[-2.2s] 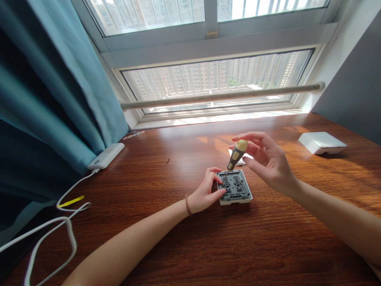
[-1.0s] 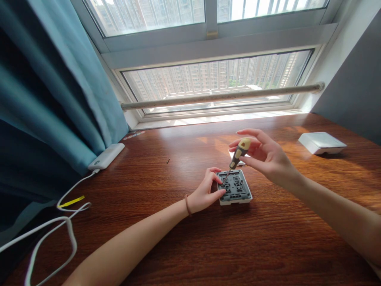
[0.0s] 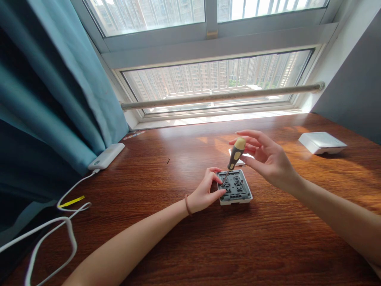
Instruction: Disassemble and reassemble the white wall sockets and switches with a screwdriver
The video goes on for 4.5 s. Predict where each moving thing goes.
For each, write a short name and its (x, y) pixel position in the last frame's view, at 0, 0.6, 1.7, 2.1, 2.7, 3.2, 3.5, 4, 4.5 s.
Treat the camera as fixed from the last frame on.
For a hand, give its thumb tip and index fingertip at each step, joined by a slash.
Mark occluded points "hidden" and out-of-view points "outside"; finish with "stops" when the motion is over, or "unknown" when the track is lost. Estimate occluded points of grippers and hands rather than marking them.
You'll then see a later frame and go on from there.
yellow and grey screwdriver: (236, 153) (245, 154) (256, 193) stops
small dark screw: hidden hidden hidden (219, 186) (179, 150) (175, 162) stops
left hand: (225, 191)/(221, 185) (225, 191)/(221, 185) (222, 190)/(220, 186) (224, 188)/(220, 186) (180, 151)/(181, 149) (174, 161)/(175, 157) (174, 161)/(174, 159) (171, 161)/(170, 163) (176, 159)/(176, 155)
right hand: (241, 158)/(238, 137) (243, 160)/(245, 133) (240, 202)/(238, 173) stops

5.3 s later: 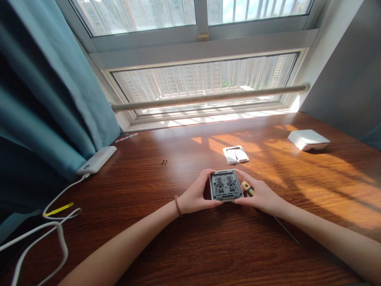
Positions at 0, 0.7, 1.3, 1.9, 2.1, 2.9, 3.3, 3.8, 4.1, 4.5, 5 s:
yellow and grey screwdriver: (250, 191) (250, 190) (250, 189) (268, 211) (270, 210) (283, 176) (281, 177) (280, 180) stops
grey switch mechanism plate: (226, 185) (226, 183) (225, 180) (233, 195) (236, 201) (255, 173) (253, 175) stops
white open mounting box: (227, 199) (227, 199) (225, 194) (221, 177) (221, 177) (224, 186) (224, 186) (224, 186) (224, 186) (225, 186) (155, 147)
left hand: (220, 205)/(219, 173) (219, 199)/(220, 175) (213, 192)/(220, 181) (210, 209)/(224, 199) (216, 222)/(233, 215) (221, 205)/(216, 170) (220, 204)/(217, 170) (220, 204)/(217, 170) (220, 203)/(217, 170) (226, 207)/(219, 171) (163, 161)/(151, 139)
right hand: (237, 200)/(235, 169) (236, 193)/(234, 170) (236, 192)/(236, 171) (245, 183)/(245, 192) (244, 189)/(250, 194) (262, 165)/(269, 165) (258, 167)/(266, 168) (256, 168)/(265, 170) (256, 168)/(266, 171) (256, 163)/(264, 173) (256, 161)/(261, 174)

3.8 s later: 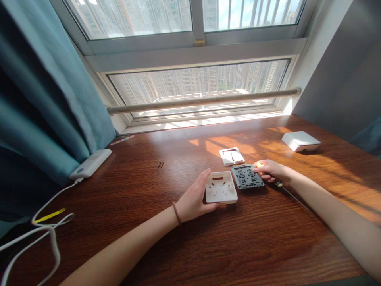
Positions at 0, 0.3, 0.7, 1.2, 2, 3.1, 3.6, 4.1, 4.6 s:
yellow and grey screwdriver: (274, 180) (274, 180) (276, 181) (276, 182) (275, 182) (277, 181) (277, 180) (281, 163) (277, 162)
white open mounting box: (220, 188) (220, 188) (221, 188) (153, 150) (135, 155) (140, 156) (136, 157) stops
left hand: (216, 205)/(214, 172) (216, 205)/(214, 172) (222, 209)/(216, 173) (160, 164)/(147, 141) (133, 163)/(135, 147) (136, 165)/(141, 149) (133, 154)/(128, 138) (219, 186)/(226, 169) (231, 184)/(227, 164)
right hand: (252, 170)/(261, 171) (251, 169)/(261, 172) (251, 165)/(259, 174) (252, 162)/(256, 175) (252, 162)/(255, 176) (251, 162)/(254, 173) (253, 161)/(256, 171) (267, 152)/(271, 158) (266, 156)/(268, 161)

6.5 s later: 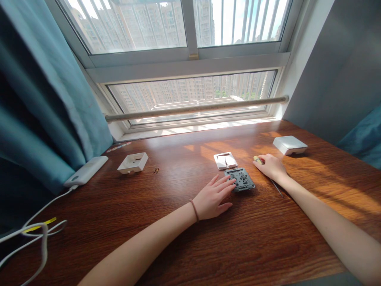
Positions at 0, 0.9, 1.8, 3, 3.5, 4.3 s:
grey switch mechanism plate: (240, 180) (240, 180) (216, 192) stops
left hand: (231, 206)/(238, 187) (226, 187)/(228, 175) (192, 189)/(196, 185) (194, 189)/(198, 188) stops
right hand: (255, 162)/(257, 161) (244, 168)/(243, 173) (227, 189)/(223, 177) (226, 191)/(222, 179) stops

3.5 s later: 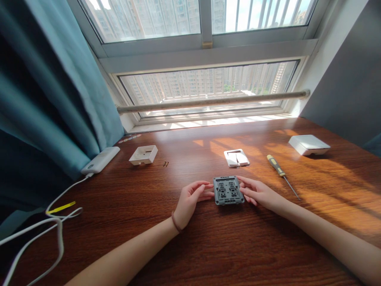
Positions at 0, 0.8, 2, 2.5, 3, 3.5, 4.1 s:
white switch rocker: (232, 159) (232, 159) (231, 158) (220, 173) (220, 173) (220, 187) (220, 188)
left hand: (207, 185)/(209, 184) (207, 185)/(209, 184) (209, 164)/(210, 163) (221, 187)/(221, 162) (221, 186)/(218, 163) (221, 199)/(220, 176) (223, 202)/(221, 177)
right hand: (238, 188)/(233, 178) (238, 187)/(233, 178) (233, 165)/(232, 146) (224, 187)/(223, 152) (227, 184)/(228, 152) (233, 211)/(225, 185) (232, 206)/(224, 197)

